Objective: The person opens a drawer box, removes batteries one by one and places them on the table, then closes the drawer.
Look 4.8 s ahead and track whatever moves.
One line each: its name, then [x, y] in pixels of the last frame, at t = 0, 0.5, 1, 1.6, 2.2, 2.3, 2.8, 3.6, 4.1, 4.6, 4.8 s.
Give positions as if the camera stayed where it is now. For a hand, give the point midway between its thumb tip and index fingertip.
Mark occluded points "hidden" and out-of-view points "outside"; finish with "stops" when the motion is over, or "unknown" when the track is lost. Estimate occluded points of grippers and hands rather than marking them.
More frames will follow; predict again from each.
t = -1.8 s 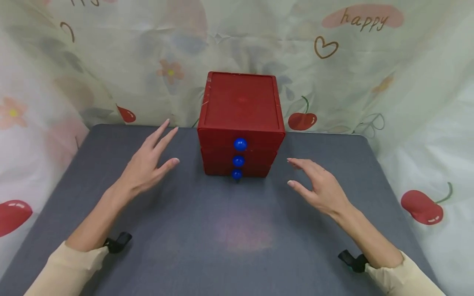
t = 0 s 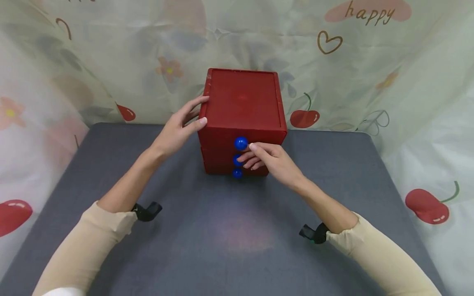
red drawer with blue knob: [241, 138] [241, 138] [241, 139] [241, 146] [240, 154] [241, 158] [241, 166] [240, 178] stops
right hand: [245, 150] [237, 146] [237, 147] [237, 154] [236, 164] [236, 167] [236, 176] [237, 188] [237, 191] [243, 202] [245, 206]

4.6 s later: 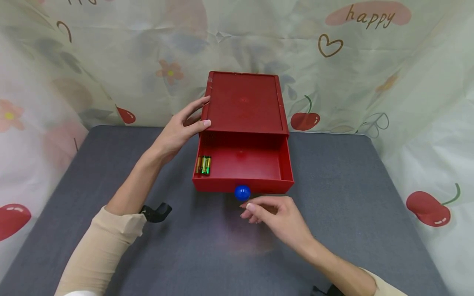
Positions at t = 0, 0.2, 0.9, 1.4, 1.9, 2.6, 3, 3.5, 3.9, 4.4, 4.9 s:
right hand: [245, 205] [247, 209] [255, 203] [245, 181] [238, 159] [223, 158] [216, 161] [211, 165] [208, 166] [208, 165] [209, 162]

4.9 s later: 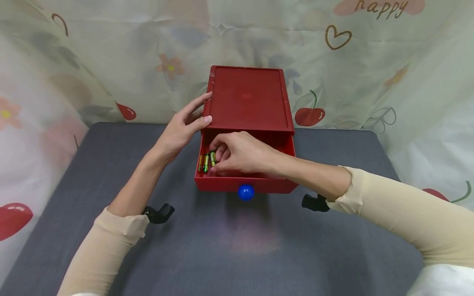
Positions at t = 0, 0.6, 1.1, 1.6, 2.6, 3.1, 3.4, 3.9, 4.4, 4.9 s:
green and yellow battery: [213, 160] [221, 155] [237, 150] [251, 147] [294, 136] [308, 137] [305, 141] [299, 147] [296, 153] hidden
right hand: [212, 161] [222, 157] [237, 152] [252, 148] [292, 136] [305, 138] [303, 141] [298, 148] [295, 153] [289, 156]

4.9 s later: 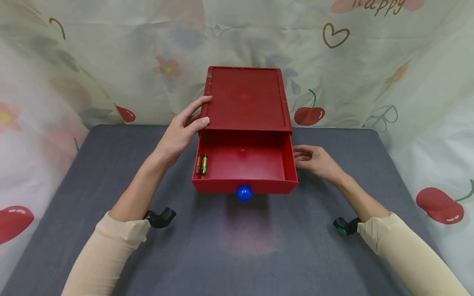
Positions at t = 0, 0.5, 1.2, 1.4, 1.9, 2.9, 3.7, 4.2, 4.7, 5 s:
right hand: [289, 156] [288, 158] [286, 159] [286, 159] [290, 155] [300, 137] [292, 136] [269, 142] [243, 151] [231, 155]

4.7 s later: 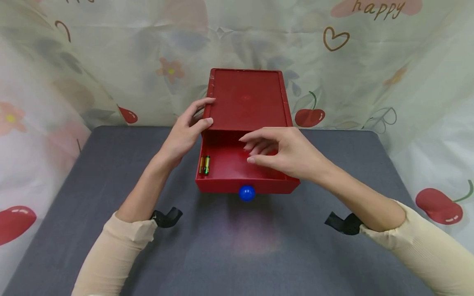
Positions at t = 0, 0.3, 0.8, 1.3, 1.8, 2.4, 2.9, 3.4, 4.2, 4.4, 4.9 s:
green and yellow battery: [207, 165] [207, 165] [207, 165] [207, 165] [207, 165] [208, 164] [209, 163] [217, 160] [235, 154] [243, 150] [266, 143]
right hand: [246, 152] [234, 156] [221, 162] [214, 162] [208, 165] [208, 163] [210, 164] [219, 160] [236, 155] [243, 152] [267, 145]

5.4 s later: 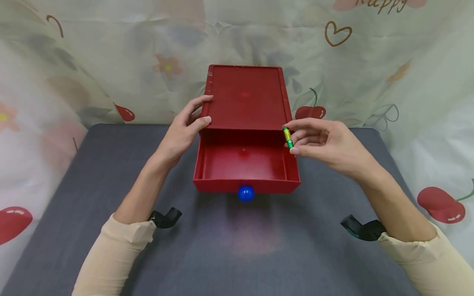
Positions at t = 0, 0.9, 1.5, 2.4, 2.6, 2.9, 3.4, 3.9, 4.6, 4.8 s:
green and yellow battery: [288, 138] [311, 136] [308, 138] [299, 151] [297, 153] hidden hidden hidden hidden hidden
right hand: [287, 140] [308, 137] [306, 140] [297, 151] [296, 152] [293, 156] [294, 157] [295, 157] [301, 159] [302, 161]

